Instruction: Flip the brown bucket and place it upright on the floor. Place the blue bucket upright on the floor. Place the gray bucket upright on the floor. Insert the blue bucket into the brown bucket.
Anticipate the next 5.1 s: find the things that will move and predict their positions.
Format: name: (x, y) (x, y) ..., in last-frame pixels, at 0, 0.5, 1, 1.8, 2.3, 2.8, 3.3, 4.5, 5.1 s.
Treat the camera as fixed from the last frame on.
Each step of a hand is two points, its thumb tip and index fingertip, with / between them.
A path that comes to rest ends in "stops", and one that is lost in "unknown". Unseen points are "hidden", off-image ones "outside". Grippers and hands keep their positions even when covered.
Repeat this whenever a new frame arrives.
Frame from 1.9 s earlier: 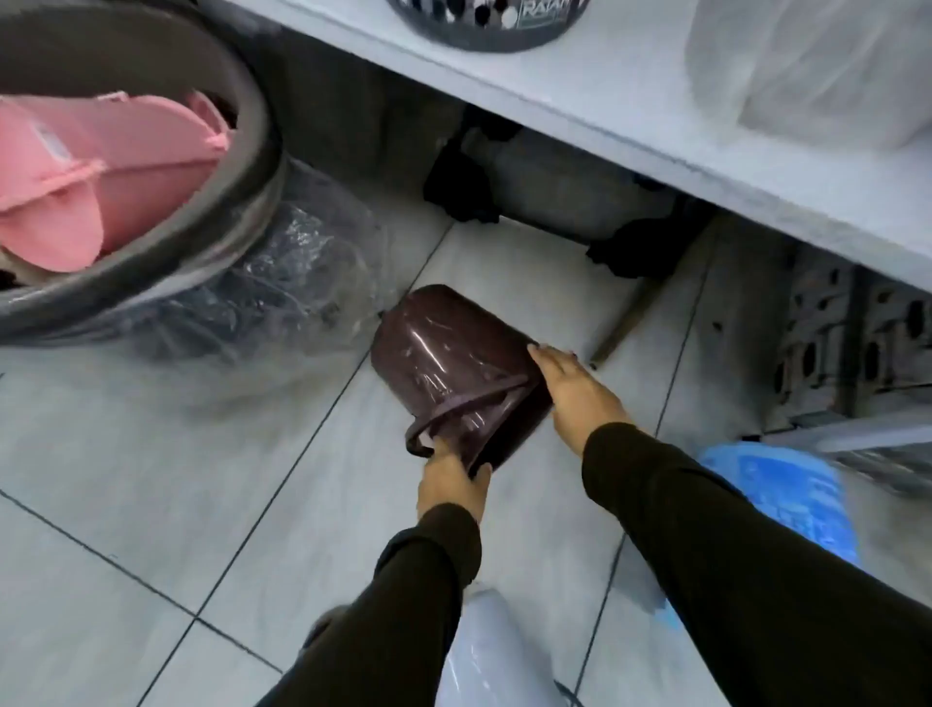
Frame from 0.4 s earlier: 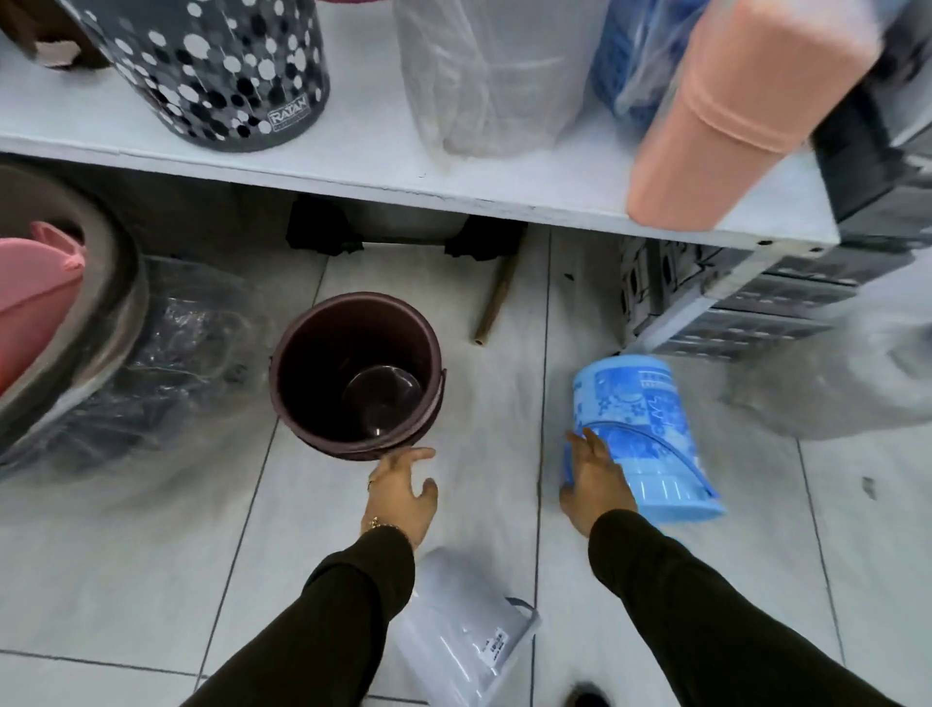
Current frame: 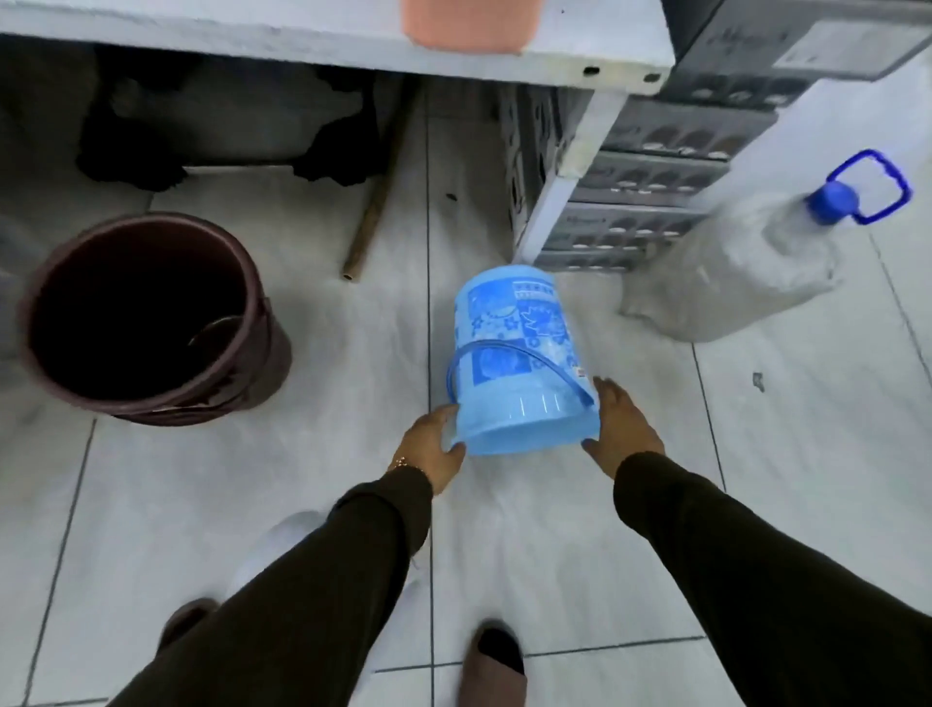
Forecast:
blue bucket: (517, 361) (511, 367) (524, 333) (527, 338) (527, 338) (527, 338) (527, 338) outside (27, 299)
gray bucket: (291, 547) (291, 547) (291, 547) (317, 630) (355, 529) (346, 567) (367, 575) stops
left hand: (466, 449)/(456, 406) (449, 406)/(394, 357) (466, 385)/(428, 350) (308, 700)/(361, 681) (219, 620)/(224, 638) (239, 693)/(287, 661) (430, 409)/(411, 392) outside outside
right hand: (581, 441)/(594, 379) (602, 359)/(607, 366) (583, 381)/(628, 363) outside/(389, 689) (327, 673)/(316, 647) outside/(365, 639) (601, 408)/(625, 412) (175, 254)/(233, 162) (122, 314)/(189, 271)

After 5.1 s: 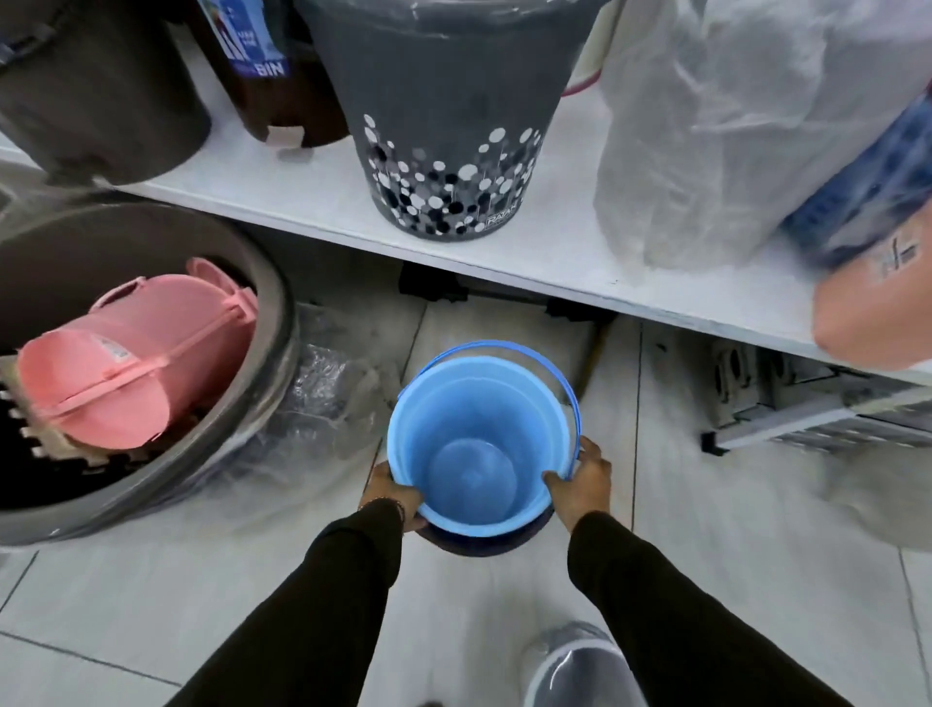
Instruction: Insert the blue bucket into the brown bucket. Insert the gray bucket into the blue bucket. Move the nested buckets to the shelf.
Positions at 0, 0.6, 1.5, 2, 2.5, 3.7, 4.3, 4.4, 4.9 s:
brown bucket: (478, 541) (478, 541) (478, 541) (478, 541) (478, 541) outside hidden hidden hidden
blue bucket: (479, 445) (472, 472) (472, 472) (472, 472) (472, 472) (491, 497) hidden hidden hidden
gray bucket: (582, 673) (582, 673) (600, 664) (577, 463) (476, 461) (476, 489) (604, 309) outside hidden
left hand: (420, 500)/(409, 465) (440, 573)/(439, 530) outside (537, 594)/(505, 537) (435, 518)/(416, 487) (416, 574)/(378, 515) unknown
right hand: (543, 474)/(576, 443) (560, 555)/(575, 536) outside (720, 605)/(741, 567) (535, 505)/(549, 494) (539, 551)/(569, 542) unknown

